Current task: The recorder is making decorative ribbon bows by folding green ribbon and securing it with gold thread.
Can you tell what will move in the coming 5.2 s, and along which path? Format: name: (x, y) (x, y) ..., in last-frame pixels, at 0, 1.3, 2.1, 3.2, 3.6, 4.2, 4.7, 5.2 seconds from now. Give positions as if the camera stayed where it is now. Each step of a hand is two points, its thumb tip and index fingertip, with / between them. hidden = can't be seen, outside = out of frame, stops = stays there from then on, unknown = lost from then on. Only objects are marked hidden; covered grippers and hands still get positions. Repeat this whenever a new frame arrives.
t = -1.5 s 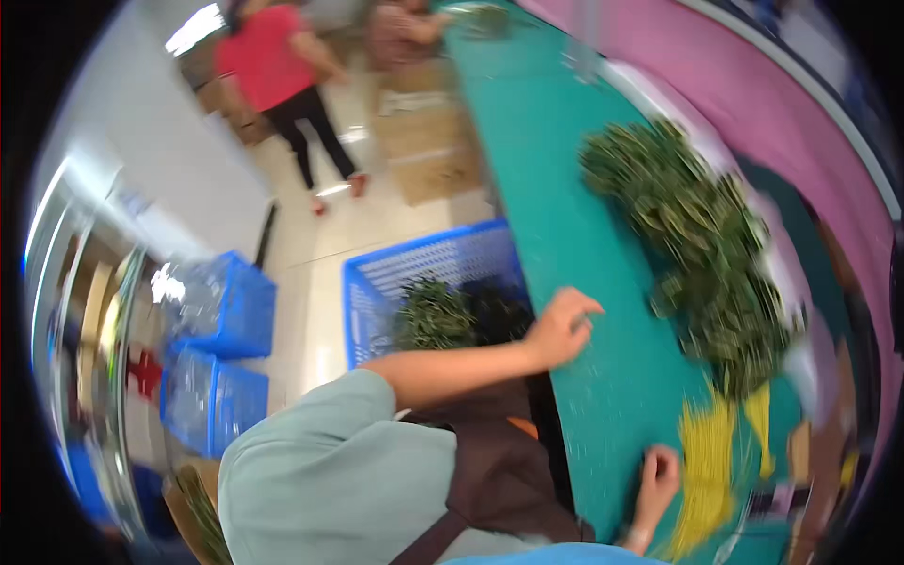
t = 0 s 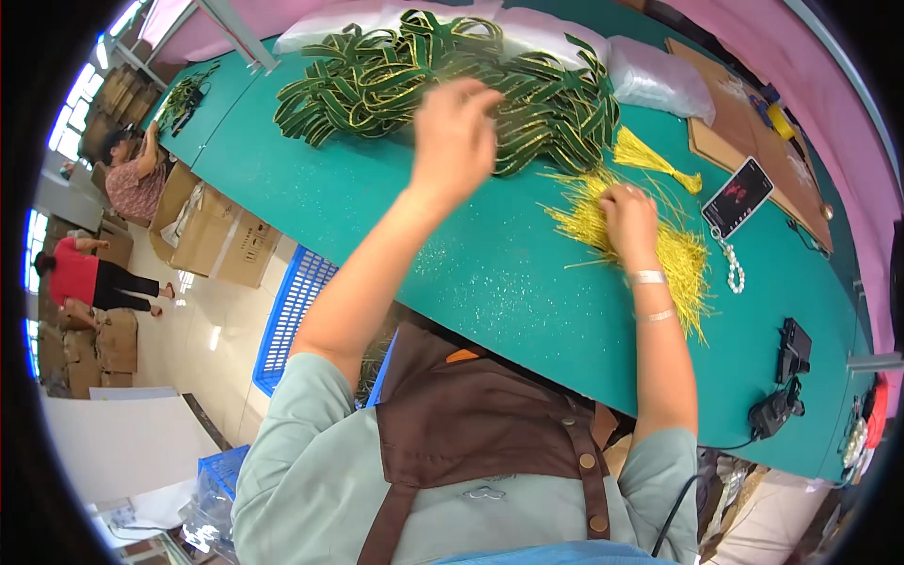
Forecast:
green ribbon bow with gold edges: hidden (522, 276) (521, 279) (550, 286) (551, 284) (548, 284) (519, 288) (522, 291)
gold thread tie: hidden (539, 269) (519, 281) (564, 274) (575, 266) (580, 262) (539, 257) (543, 272)
left hand: (484, 121)/(492, 97) (494, 280)/(500, 251) (507, 286)/(511, 277) (563, 286)/(561, 278) (568, 278)/(564, 274) (571, 285)/(567, 279) (528, 265)/(527, 265) (530, 279)/(530, 276)
right hand: (603, 202)/(605, 200) (545, 279)/(543, 265) (523, 285)/(523, 278) (569, 274)/(565, 270) (583, 267)/(579, 263) (591, 260)/(585, 252) (583, 255)/(575, 247) (553, 279)/(556, 276)

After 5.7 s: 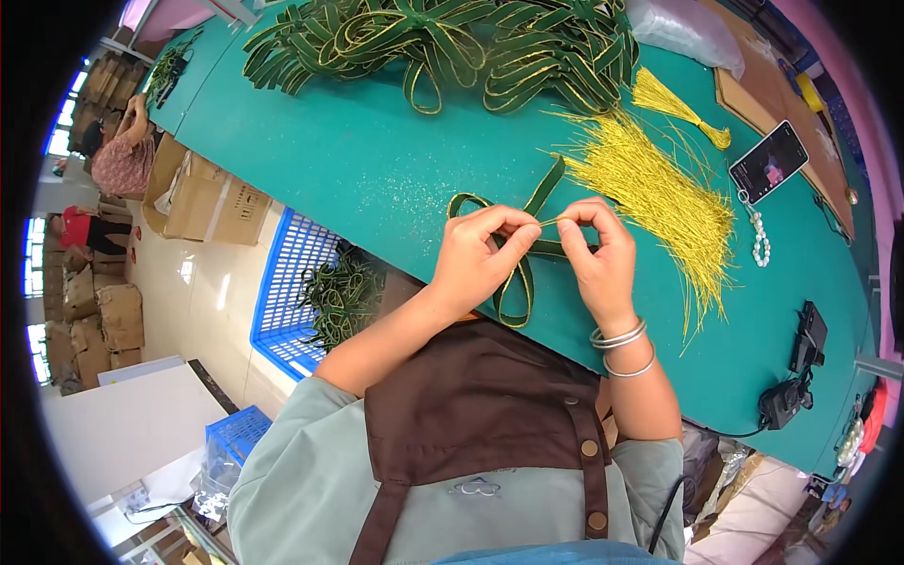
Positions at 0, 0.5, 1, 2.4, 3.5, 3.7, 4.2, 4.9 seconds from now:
green ribbon bow with gold edges: (517, 242) (518, 244) (516, 245) (500, 229) (500, 252) stops
gold thread tie: (547, 222) (547, 223) (546, 229) (495, 247) (505, 245) (502, 245) (506, 252) (508, 251)
left hand: (534, 231)/(531, 224) (531, 230)/(528, 228) (532, 233)/(528, 232) (477, 251)/(481, 245) (497, 254)/(492, 247) (494, 254)/(490, 249) (498, 260)/(492, 252) (497, 264)/(494, 257)
right hand: (561, 224)/(565, 224) (565, 228)/(564, 215) (561, 233)/(564, 230) (505, 266)/(502, 258) (514, 248)/(514, 243) (511, 253)/(511, 247) (516, 249)/(517, 243) (523, 251)/(523, 246)

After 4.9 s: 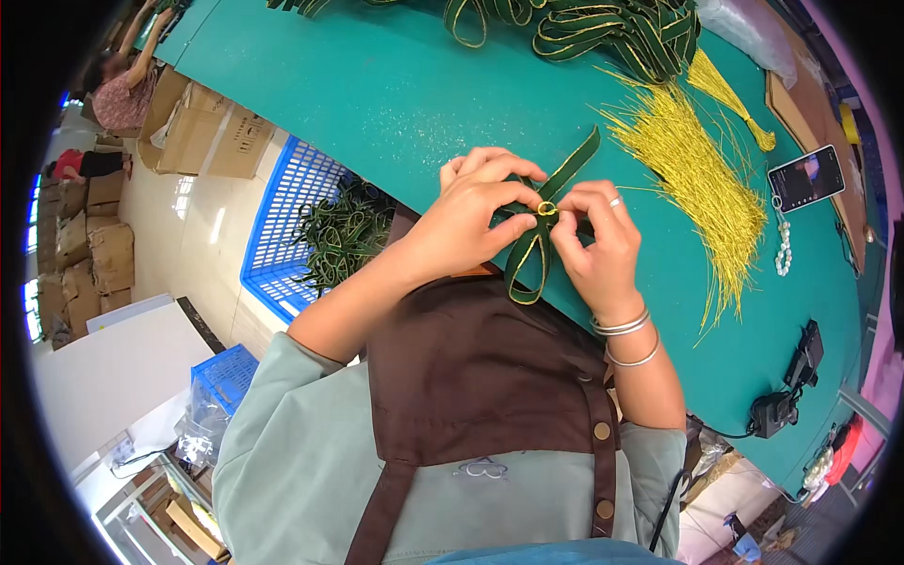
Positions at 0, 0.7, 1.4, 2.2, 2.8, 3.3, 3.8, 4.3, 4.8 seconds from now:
green ribbon bow with gold edges: (542, 213) (538, 211) (278, 173) hidden hidden hidden hidden hidden hidden
green ribbon bow with gold edges: hidden hidden hidden outside outside outside (542, 196) (555, 201) (555, 201)
gold thread tie: (547, 209) (567, 205) hidden hidden hidden hidden hidden hidden hidden
gold thread tie: hidden hidden hidden (660, 180) (647, 191) (645, 189) (650, 190) (626, 165) (596, 173)
left hand: (531, 221)/(529, 213) (552, 209)/(552, 203) (254, 156)/(259, 157) outside outside outside (485, 183)/(505, 179) (616, 160)/(607, 152) (587, 170)/(583, 162)
right hand: (563, 212)/(566, 206) (579, 213)/(583, 203) (683, 166)/(684, 166) (668, 138)/(670, 136) (666, 152)/(665, 152) (666, 155)/(664, 151) (676, 158)/(672, 156) (632, 169)/(634, 167) (599, 190)/(599, 169)

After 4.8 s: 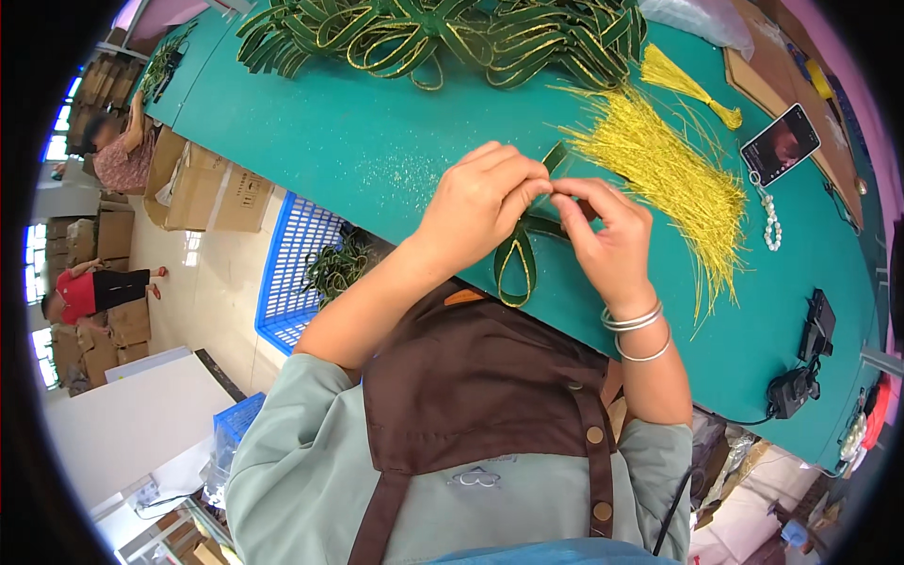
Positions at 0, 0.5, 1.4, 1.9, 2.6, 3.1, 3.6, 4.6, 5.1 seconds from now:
gold thread tie: (552, 188) (515, 224) (524, 214) (512, 223) (518, 218) (510, 222) (527, 217) (548, 202) (560, 197)
left hand: (542, 187)/(538, 180) (487, 229)/(493, 210) (457, 196)/(451, 188) (494, 235)/(496, 214) (493, 229)/(489, 208) (497, 231)/(497, 216) (454, 198)/(449, 192) (546, 215)/(545, 203) (539, 207)/(537, 201)
right hand: (559, 203)/(555, 183) (536, 228)/(540, 226) (547, 214)/(548, 214) (533, 228)/(535, 225) (541, 218)/(542, 216) (525, 227)/(526, 224) (557, 216)/(560, 217) (556, 198)/(547, 191) (586, 194)/(585, 180)

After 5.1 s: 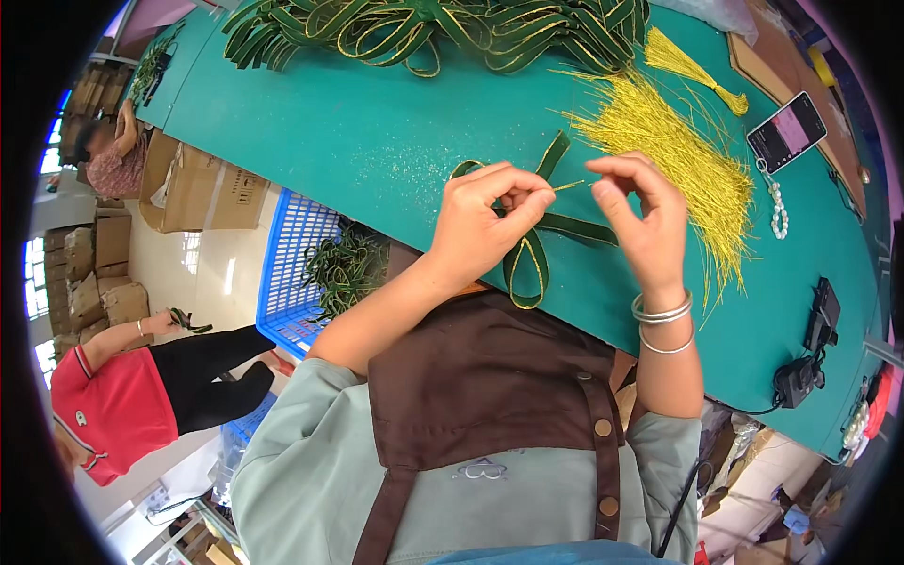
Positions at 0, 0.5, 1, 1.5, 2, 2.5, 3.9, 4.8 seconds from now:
gold thread tie: (566, 186) (561, 189) (558, 188) (560, 184) (562, 190) (563, 190) (531, 200) (529, 205)
left hand: (545, 197)/(543, 191) (549, 199)/(545, 191) (547, 193)/(546, 190) (543, 194)/(541, 192) (541, 207)/(537, 195) (520, 193)/(541, 192) (517, 211)/(519, 201) (516, 210)/(513, 206)
right hand: (594, 183)/(592, 169) (565, 192)/(572, 188) (567, 188)/(572, 187) (583, 187)/(580, 170) (588, 189)/(586, 187) (568, 192)/(567, 186) (534, 208)/(540, 201) (540, 214)/(539, 206)

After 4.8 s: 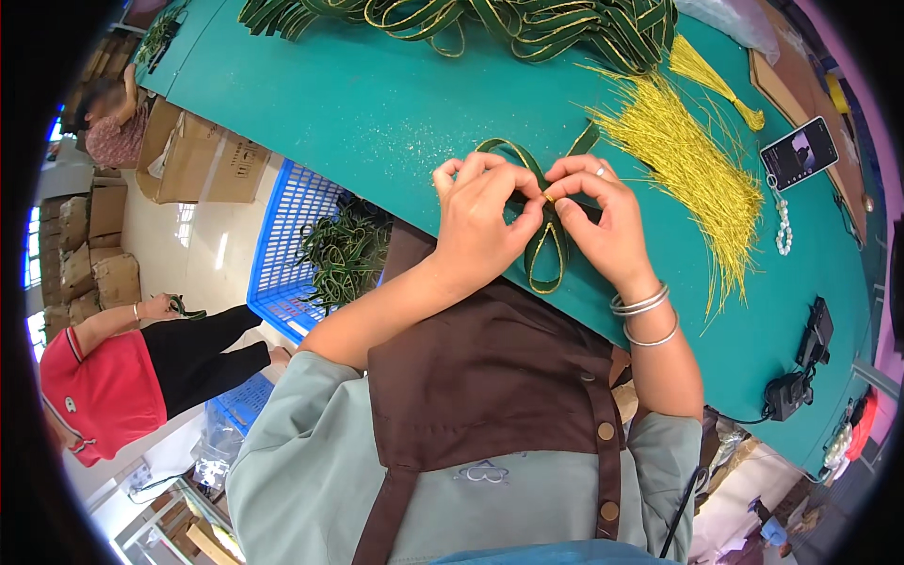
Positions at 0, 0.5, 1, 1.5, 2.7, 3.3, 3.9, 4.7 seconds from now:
green ribbon bow with gold edges: (547, 202) (547, 203) (545, 203) (544, 204) (545, 209) (427, 182) hidden hidden
green ribbon bow with gold edges: outside outside outside outside outside outside outside (529, 128)
gold thread tie: (545, 196) (543, 197) (539, 198) (540, 197) (575, 188) hidden hidden hidden
gold thread tie: hidden hidden hidden hidden hidden (578, 144) (555, 165) (677, 186)
left hand: (531, 201)/(529, 196) (525, 203)/(514, 193) (532, 206)/(521, 188) (532, 208)/(523, 190) (560, 198)/(560, 191) (417, 166)/(413, 161) (269, 218)/(257, 213) (468, 31)/(481, 31)
right hand: (555, 206)/(555, 199) (564, 203)/(563, 199) (554, 201)/(553, 198) (552, 204)/(552, 198) (594, 192)/(595, 186) (622, 170)/(624, 166) (579, 159)/(580, 160) (686, 158)/(682, 153)

